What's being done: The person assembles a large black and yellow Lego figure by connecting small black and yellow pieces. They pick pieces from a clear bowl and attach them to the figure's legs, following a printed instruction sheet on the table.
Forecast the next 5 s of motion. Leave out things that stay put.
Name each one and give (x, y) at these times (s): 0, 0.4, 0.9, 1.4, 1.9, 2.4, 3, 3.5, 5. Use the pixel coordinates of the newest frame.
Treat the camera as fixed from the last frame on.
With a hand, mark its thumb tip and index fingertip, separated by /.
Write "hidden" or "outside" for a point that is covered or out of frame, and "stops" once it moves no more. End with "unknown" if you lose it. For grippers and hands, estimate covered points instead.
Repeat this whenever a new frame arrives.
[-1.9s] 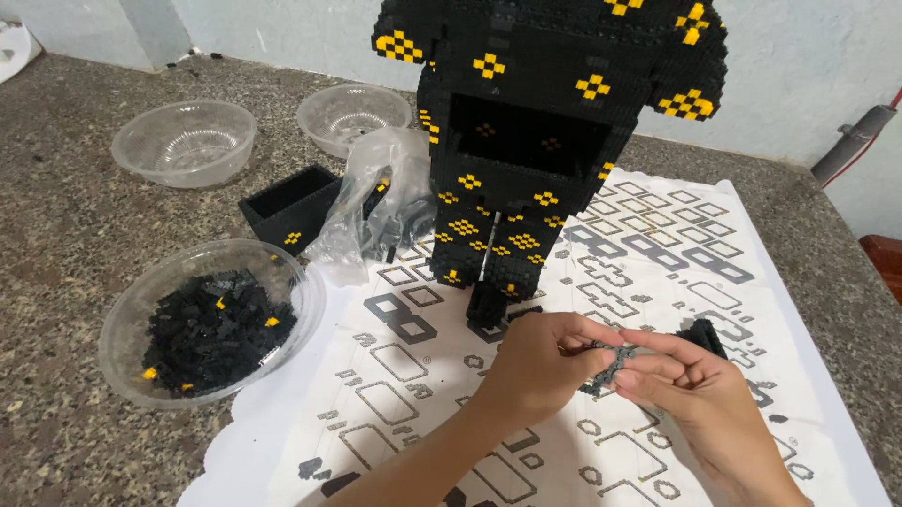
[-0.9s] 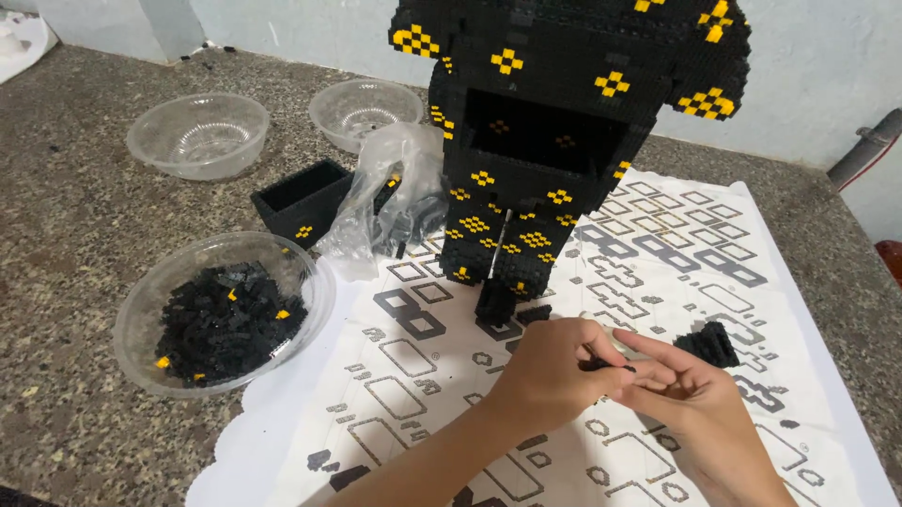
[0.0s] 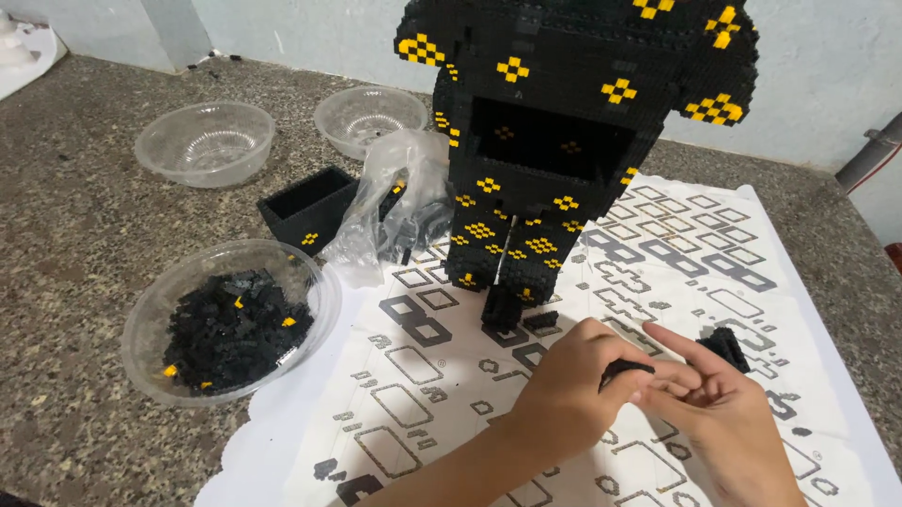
small flat black brick assembly: (626, 369) (623, 357) (621, 361) (621, 366) (607, 398) (611, 399) (626, 417) stops
small white plastic hammer: (631, 337) hidden hidden hidden (599, 354) (630, 365) (661, 385) (670, 405) (626, 388)
left hand: (635, 371)/(653, 367) (639, 359)/(650, 351) (642, 361)/(651, 353) (643, 362)/(652, 352) (542, 370)/(563, 346) (620, 364)/(604, 376) (639, 384)/(632, 391) (639, 402)/(631, 403) (614, 387)/(594, 392)
right hand: (635, 393)/(642, 329) (634, 389)/(638, 340) (632, 387)/(639, 337) (633, 385)/(632, 336) (613, 410)/(610, 364) (617, 402)/(619, 358) (640, 419)/(622, 371) stops

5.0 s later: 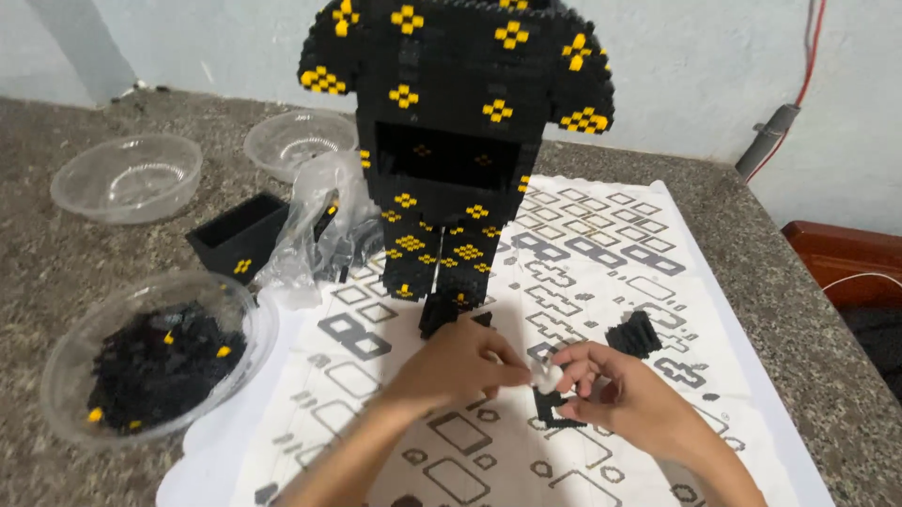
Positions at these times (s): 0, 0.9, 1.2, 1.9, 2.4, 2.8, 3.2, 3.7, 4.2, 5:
small flat black brick assembly: (555, 407) (549, 412) (558, 412) (556, 357) (551, 357) stops
small white plastic hammer: (544, 376) (554, 363) (528, 324) (517, 343) (507, 360) stops
left hand: (535, 377)/(521, 384) (542, 357)/(532, 376) (502, 344)/(524, 327) (536, 343)/(550, 341) (524, 327)/(531, 332) (251, 316)/(259, 309) (176, 347)/(208, 313) (174, 334)/(185, 335) (191, 398)/(217, 340) (176, 367)/(220, 333)
right hand: (566, 404)/(550, 367) (557, 421)/(552, 385) (560, 438)/(551, 407) (565, 356)/(565, 341) (571, 343)/(557, 352) (579, 337)/(564, 342) stops

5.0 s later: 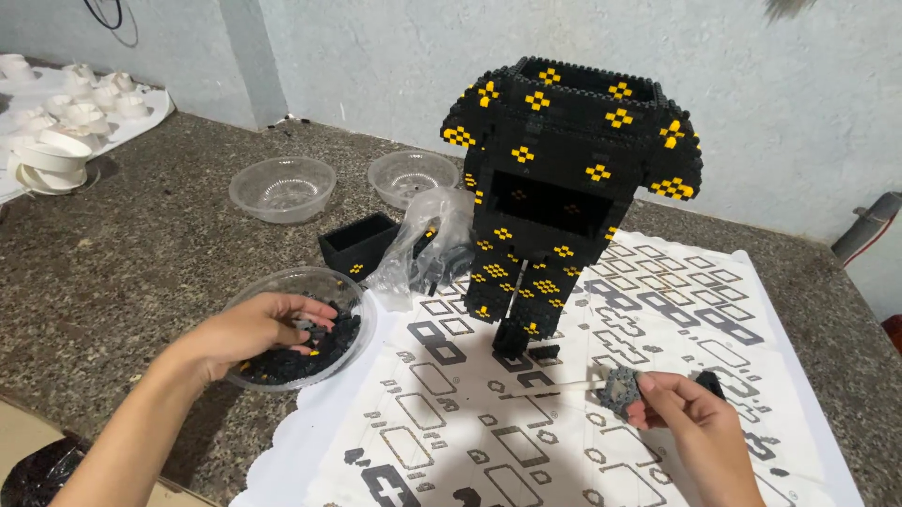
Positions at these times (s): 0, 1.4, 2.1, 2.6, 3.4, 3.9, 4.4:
small flat black brick assembly: (619, 390) (620, 390) (623, 387) (651, 387) (644, 379) (661, 372) (658, 367)
tiny black brick: hidden (312, 337) (300, 289) (424, 316) (623, 358) (634, 375) hidden
left hand: (305, 339)/(337, 320) (306, 353)/(339, 309) (300, 318)/(327, 277) (638, 399)/(653, 381) (623, 368)/(632, 353) (634, 383)/(640, 367) (632, 377)/(637, 370)
right hand: (645, 380)/(631, 384) (647, 379)/(634, 385) (651, 382)/(645, 386) (661, 385)/(657, 369) (650, 390)/(646, 369) (664, 382)/(672, 374) (668, 390)/(664, 370)

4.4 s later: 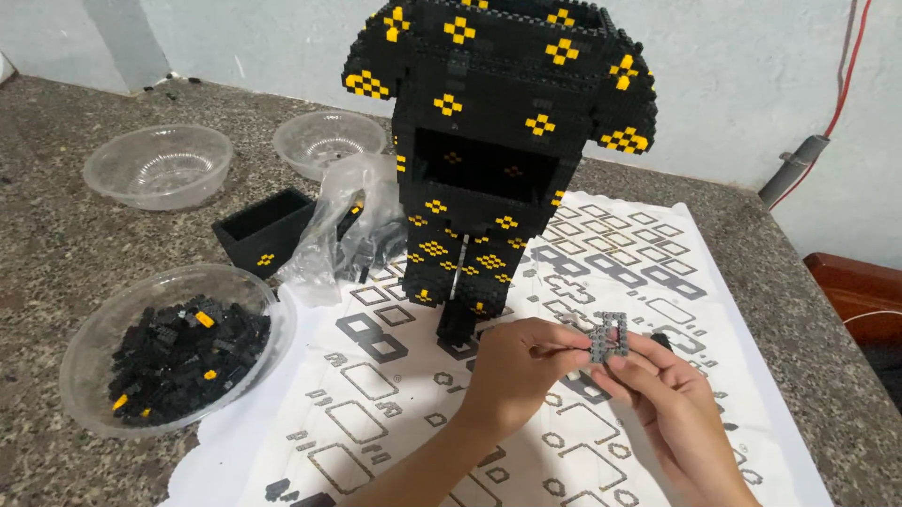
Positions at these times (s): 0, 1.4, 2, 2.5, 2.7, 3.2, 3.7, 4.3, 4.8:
small flat black brick assembly: (609, 339) (607, 338) (610, 337) (612, 338) (610, 340) (609, 341) (589, 356) (585, 379) (572, 378)
small white plastic hammer: hidden hidden hidden hidden hidden hidden (560, 357) (585, 359) (583, 355)
left hand: (583, 355)/(587, 346) (580, 355)/(585, 351) (584, 358)/(589, 344) (584, 357)/(589, 344) (583, 356)/(588, 345) (581, 358)/(585, 356) (549, 384)/(537, 355) (568, 360)/(569, 364) (568, 353)/(572, 356)
right hand: (619, 362)/(614, 340) (609, 364)/(607, 333) (618, 363)/(615, 336) (612, 367)/(607, 336) (611, 368)/(607, 338) (605, 369)/(605, 338) (604, 374)/(603, 347) (599, 379)/(592, 380) (574, 394)/(587, 362)

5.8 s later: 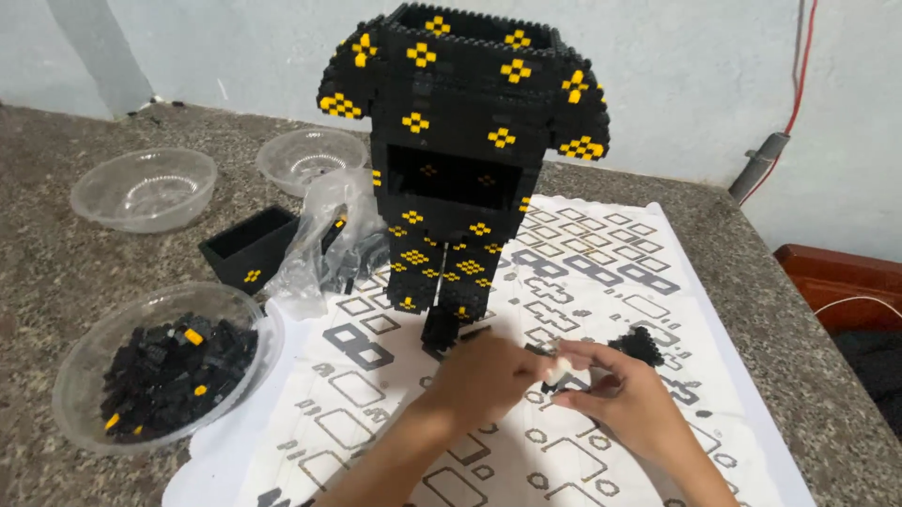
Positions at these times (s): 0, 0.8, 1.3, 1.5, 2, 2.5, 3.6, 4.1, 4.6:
small flat black brick assembly: (567, 382) (552, 365) (569, 381) (571, 380) (560, 369) (561, 376) (560, 384) (575, 384) (552, 373)
small white plastic hammer: (557, 369) (557, 320) (568, 332) (570, 342) (557, 348) (572, 367) (565, 362) (572, 373) (545, 330)
left hand: (528, 374)/(517, 395) (544, 325)/(553, 321) (557, 338)/(557, 348) (556, 343)/(569, 337) (543, 349)/(539, 372) (553, 370)/(558, 370) (551, 364)/(558, 361) (565, 377)/(562, 388) (501, 377)/(540, 351)
right hand: (555, 397)/(556, 349) (559, 384)/(556, 341) (595, 376)/(571, 338) (562, 402)/(563, 346) (548, 384)/(565, 338) (550, 389)/(558, 335) (546, 395)/(552, 342) (551, 395)/(551, 344) (557, 392)/(563, 341)

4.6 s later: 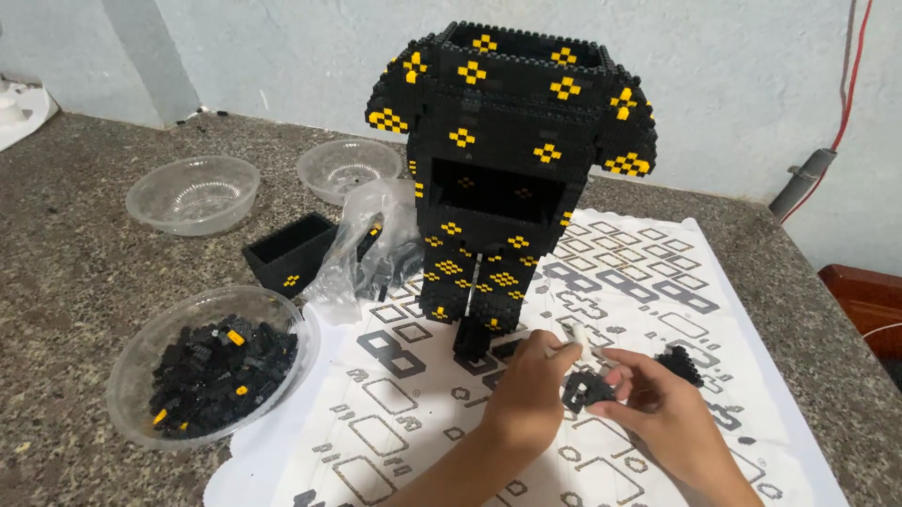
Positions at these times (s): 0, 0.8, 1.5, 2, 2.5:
small flat black brick assembly: (586, 390) (599, 370) (602, 367) (603, 374) (605, 376)
left hand: (534, 391)/(574, 366) (588, 352)/(592, 344) (588, 348)/(592, 345) (588, 355)/(594, 352) (590, 355)/(593, 353)
right hand: (591, 410)/(598, 357) (621, 382)/(619, 358) (630, 377)/(617, 366) (629, 371)/(610, 364) (626, 375)/(615, 373)

